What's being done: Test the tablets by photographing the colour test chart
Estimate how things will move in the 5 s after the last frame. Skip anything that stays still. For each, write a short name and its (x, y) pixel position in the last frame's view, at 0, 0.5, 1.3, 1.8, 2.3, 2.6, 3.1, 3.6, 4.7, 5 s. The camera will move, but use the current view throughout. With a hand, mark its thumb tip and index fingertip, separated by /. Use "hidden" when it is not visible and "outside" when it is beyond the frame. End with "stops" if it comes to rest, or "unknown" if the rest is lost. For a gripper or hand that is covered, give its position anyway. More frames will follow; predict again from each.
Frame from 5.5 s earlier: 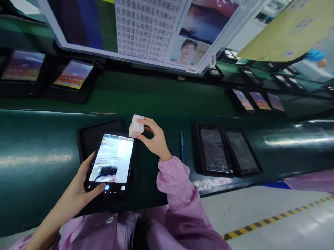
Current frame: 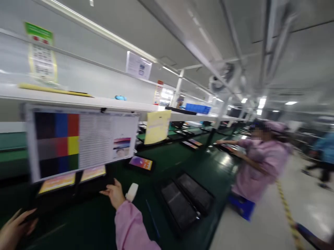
black tablet: (93, 174) (86, 220) outside stops
black tray: (94, 184) (89, 242) outside stops
right hand: (106, 177)/(108, 178) outside/(113, 233) (100, 225)/(99, 219) (99, 227)/(98, 224) (98, 227)/(97, 226) (98, 228)/(97, 226) (98, 227)/(97, 227) (97, 228)/(97, 227) (95, 226)/(94, 225) (96, 227)/(95, 224)

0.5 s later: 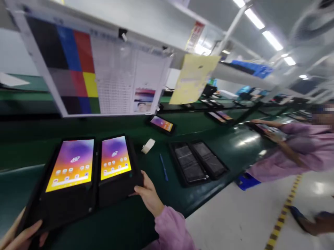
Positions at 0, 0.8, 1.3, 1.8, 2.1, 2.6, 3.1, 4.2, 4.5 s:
black tablet: (115, 158) (109, 184) stops
black tray: (118, 172) (112, 195) stops
right hand: (134, 187)/(135, 172) (125, 164)/(125, 160) (125, 165)/(124, 163) (124, 165)/(123, 164) (124, 165)/(123, 164) (124, 165)/(123, 164) (124, 165)/(123, 164) stops

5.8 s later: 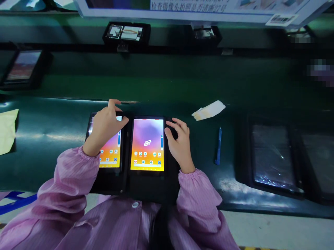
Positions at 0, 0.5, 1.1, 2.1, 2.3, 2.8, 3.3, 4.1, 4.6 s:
black tablet: (148, 144) (148, 144) (148, 144) (148, 144) (148, 144) (148, 144) (153, 149) hidden hidden
left hand: (125, 116)/(120, 103) (112, 154)/(106, 132) (103, 159)/(106, 141) (133, 178)/(131, 146) (140, 181)/(135, 149) (134, 175)/(130, 148) (116, 159)/(103, 125) (125, 169)/(37, 75) (126, 171)/(44, 72)
right hand: (167, 126)/(165, 123) (160, 157)/(167, 130) (159, 156)/(168, 129) (166, 152)/(173, 137) (162, 150)/(172, 136) (176, 143)/(171, 136) (178, 145)/(173, 137) unknown

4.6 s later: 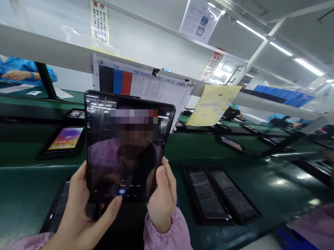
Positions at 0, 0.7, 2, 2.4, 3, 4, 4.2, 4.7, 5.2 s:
black tablet: (62, 205) (62, 205) (62, 205) (69, 209) (94, 170) (129, 147) stops
black tablet: (128, 147) (128, 146) (136, 203) (130, 214) stops
left hand: (118, 188)/(94, 153) (117, 188)/(98, 157) (86, 161)/(76, 169) (85, 162)/(79, 166) (84, 165)/(89, 146) (112, 181)/(97, 156) (114, 182)/(98, 156) stops
right hand: (159, 167)/(152, 156) (161, 170)/(163, 157) (150, 192)/(150, 192) (113, 194)/(115, 185) unknown

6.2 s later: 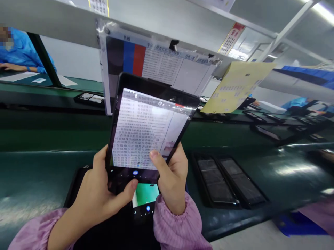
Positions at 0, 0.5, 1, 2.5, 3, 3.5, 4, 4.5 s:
folded white paper: (169, 151) (169, 151) (169, 151) (154, 151) (152, 152) (152, 152) (141, 152) (105, 154)
black tablet: (149, 130) (103, 198) (87, 199) (90, 200) stops
left hand: (130, 173)/(113, 141) (77, 203)/(75, 198) (59, 214)/(58, 203) outside/(153, 244) (133, 221)/(144, 211) (128, 221)/(139, 209) (68, 249)/(77, 240) (74, 244)/(80, 232)
right hand: (153, 147)/(158, 131) (134, 200)/(143, 165) (134, 202)/(143, 166) (154, 156)/(151, 145) (154, 157)/(148, 147) (154, 157)/(148, 148) (145, 157)/(140, 148) (110, 159)/(103, 155)

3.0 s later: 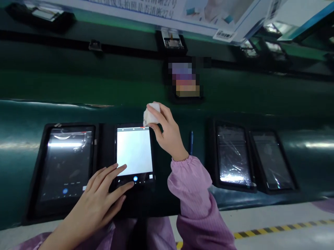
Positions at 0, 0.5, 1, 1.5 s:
folded white paper: (151, 114) (151, 115) (130, 114) (73, 112)
left hand: (118, 189)/(131, 182) (112, 188)/(125, 180) (55, 198)/(59, 195) (60, 195)/(63, 189)
right hand: (154, 121)/(144, 105) (154, 121)/(144, 107) (139, 121)/(128, 106) (87, 119)/(72, 114)

